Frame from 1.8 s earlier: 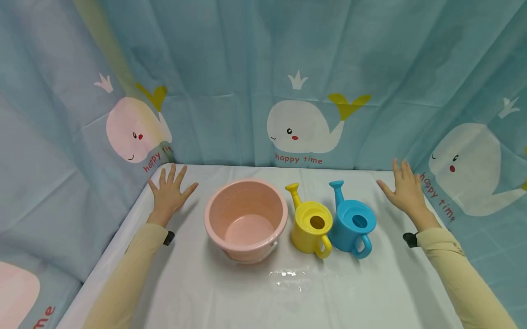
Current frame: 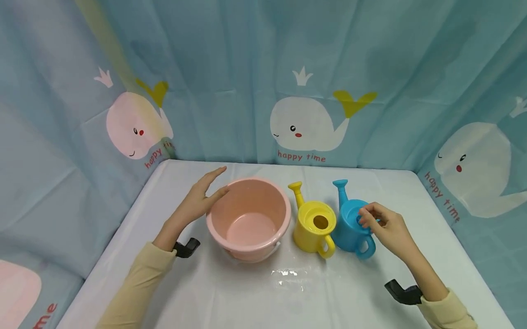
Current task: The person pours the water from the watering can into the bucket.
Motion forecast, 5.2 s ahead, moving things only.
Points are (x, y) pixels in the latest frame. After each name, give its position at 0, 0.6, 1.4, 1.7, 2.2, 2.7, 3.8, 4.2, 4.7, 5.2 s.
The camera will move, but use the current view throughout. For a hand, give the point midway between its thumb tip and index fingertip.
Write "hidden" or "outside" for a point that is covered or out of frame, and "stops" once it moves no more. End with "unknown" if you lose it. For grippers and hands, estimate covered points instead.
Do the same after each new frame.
yellow watering can: (315, 227) (315, 227) (315, 227) (314, 226) (314, 226) (312, 226) (325, 215) (327, 214) (319, 220) (315, 224)
left hand: (220, 178) (234, 183) unknown
right hand: (357, 214) (333, 240) (320, 243) (321, 243) (320, 244) (321, 243) (344, 233) (350, 231) (344, 234) (340, 234)

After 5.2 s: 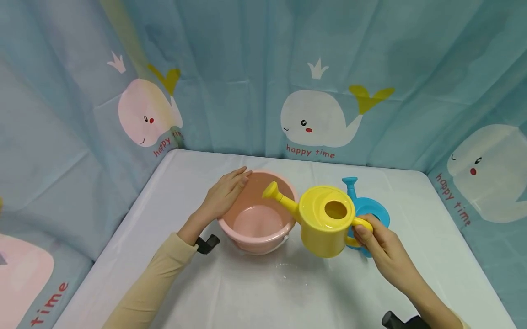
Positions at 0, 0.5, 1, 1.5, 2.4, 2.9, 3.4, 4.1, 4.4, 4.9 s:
right hand: (351, 231) (350, 229) (349, 227) (346, 224) (348, 216) (347, 211) (347, 210) stops

